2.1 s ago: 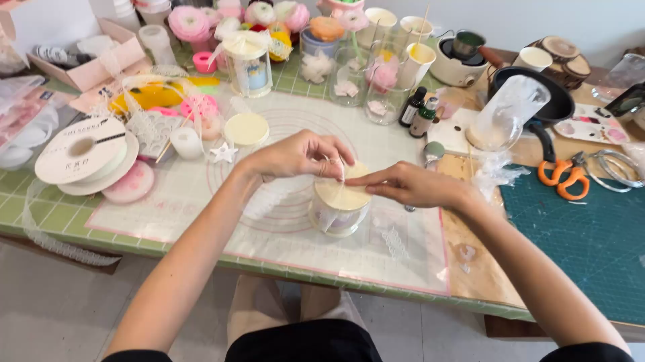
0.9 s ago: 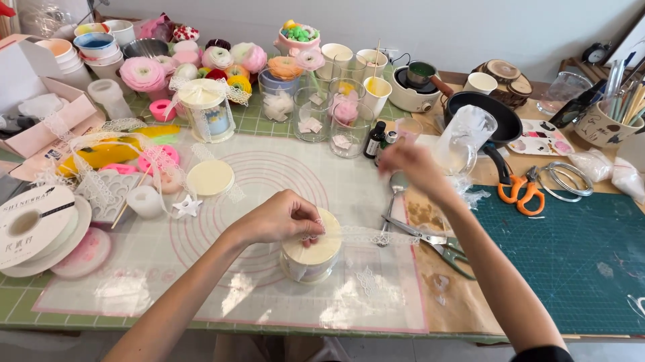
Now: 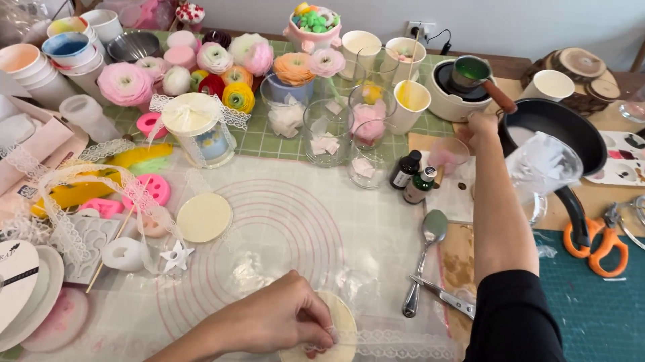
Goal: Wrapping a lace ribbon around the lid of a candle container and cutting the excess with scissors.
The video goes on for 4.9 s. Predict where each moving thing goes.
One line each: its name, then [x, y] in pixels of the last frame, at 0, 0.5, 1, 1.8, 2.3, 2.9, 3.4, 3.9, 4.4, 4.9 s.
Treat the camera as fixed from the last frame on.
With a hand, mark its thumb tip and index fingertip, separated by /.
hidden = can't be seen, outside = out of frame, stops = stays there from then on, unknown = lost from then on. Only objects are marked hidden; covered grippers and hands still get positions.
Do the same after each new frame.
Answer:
white lace ribbon strip: [368, 344] [367, 355] [360, 360] outside outside [372, 350] outside outside outside outside
left hand: [326, 344]/[323, 345] [327, 359]/outside outside outside outside outside outside outside outside outside
right hand: [468, 114]/[468, 116] [475, 119]/[473, 127] [471, 123]/[477, 128] [465, 133]/[467, 130] [373, 340]/[369, 337] [401, 338]/[378, 327] outside outside outside/[365, 346] outside

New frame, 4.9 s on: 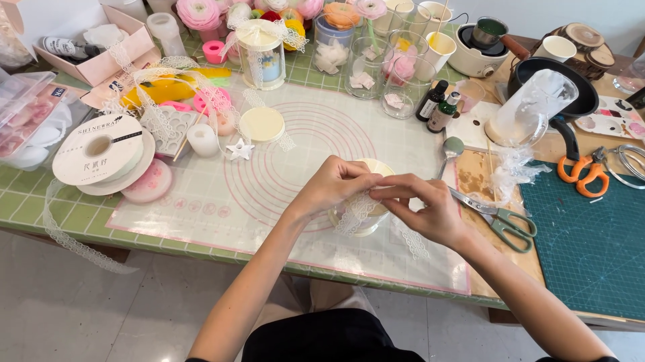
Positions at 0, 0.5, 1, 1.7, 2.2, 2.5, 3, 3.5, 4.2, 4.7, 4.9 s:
white lace ribbon strip: [365, 199] [376, 191] [379, 189] [377, 186] [373, 187] [375, 187] [373, 192] [378, 180] stops
left hand: [378, 178]/[377, 193] [377, 177]/[375, 189] [378, 181]/[375, 188] [374, 177]/[374, 182] [371, 177]/[372, 179] [374, 178]/[375, 181] stops
right hand: [386, 203]/[383, 181] [397, 191]/[392, 181] [396, 184]/[389, 180] [404, 172]/[390, 185] [409, 171]/[408, 187] [380, 192]/[391, 187] [382, 196]/[385, 197] [393, 185]/[391, 183] [384, 177]/[384, 163] [392, 173]/[400, 132] [393, 178]/[384, 172]

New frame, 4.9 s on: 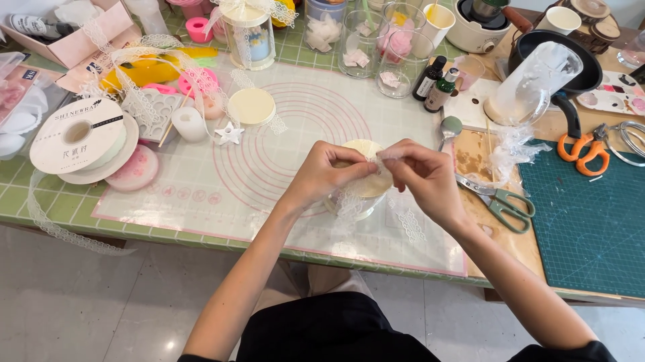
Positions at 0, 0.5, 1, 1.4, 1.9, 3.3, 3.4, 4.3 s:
right hand: [391, 164]/[381, 157] [407, 181]/[398, 168] [394, 170]/[393, 175] [400, 169]/[393, 168] [419, 161]/[402, 169] [387, 177]/[385, 177] [392, 168]/[384, 165] [415, 158]/[428, 123]

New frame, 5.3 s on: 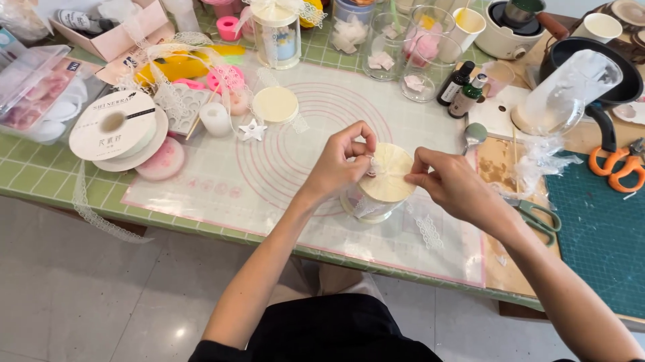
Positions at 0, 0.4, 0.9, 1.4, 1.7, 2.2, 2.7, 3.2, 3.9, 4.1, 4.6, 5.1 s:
white lace ribbon strip: [377, 170] [370, 169] [365, 166] [370, 168] [368, 172] [379, 167] [384, 175] [395, 162] [381, 166] [378, 172] [378, 171] [384, 167]
left hand: [366, 160]/[369, 151] [357, 158]/[369, 156] [356, 141]/[346, 155] [355, 162]/[356, 157] [362, 171]/[353, 175] [379, 156]/[380, 164] [384, 165]/[384, 166] [386, 162]/[388, 160] [372, 174]/[391, 160] [380, 159]/[378, 162] [380, 156]/[376, 161] [381, 161]/[380, 159]
right hand: [407, 178]/[420, 176] [407, 181]/[383, 170] [402, 183]/[376, 172] [400, 186]/[376, 173] [400, 184]/[376, 173] [400, 183]/[380, 175] [424, 170]/[428, 191] [414, 166]/[399, 165] [391, 165]/[387, 160] [390, 165]/[390, 165] [384, 181]/[400, 175] [390, 178]/[400, 177]

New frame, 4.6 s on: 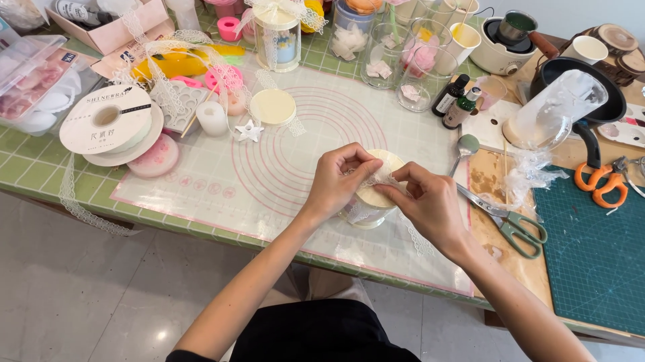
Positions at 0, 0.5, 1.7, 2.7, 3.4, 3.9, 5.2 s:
white lace ribbon strip: [377, 178] [383, 175] [388, 172] [384, 174] [394, 178] [394, 182] [373, 172]
left hand: [379, 163]/[375, 169] [380, 169]/[378, 167] [370, 174]/[376, 154] [381, 190]/[374, 181] [363, 188]/[370, 177] [365, 187]/[370, 178] [357, 167]/[345, 156]
right hand: [382, 189]/[398, 183] [389, 185]/[398, 185] [387, 179]/[393, 177] [389, 182]/[396, 179] [410, 196]/[395, 175] [413, 191]/[392, 176] [414, 184]/[412, 178]

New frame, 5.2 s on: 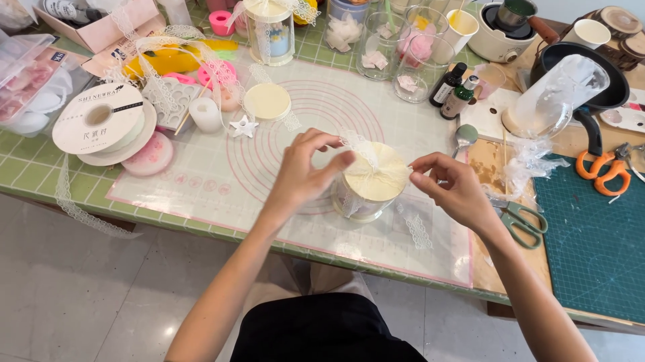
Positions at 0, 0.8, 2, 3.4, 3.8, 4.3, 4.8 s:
white lace ribbon strip: [371, 165] [389, 171] [377, 166] stops
left hand: [354, 161]/[342, 149] [375, 196]/[381, 185] [367, 159]/[368, 143] [372, 186]/[363, 183] [390, 194]/[382, 203] [336, 144]/[345, 155] [360, 159]/[344, 163]
right hand: [413, 177]/[411, 170] [392, 161]/[395, 129] [400, 163]/[398, 170] [391, 154]/[397, 151] [365, 144]/[368, 139] [413, 171]/[416, 169] [396, 179]/[398, 172]

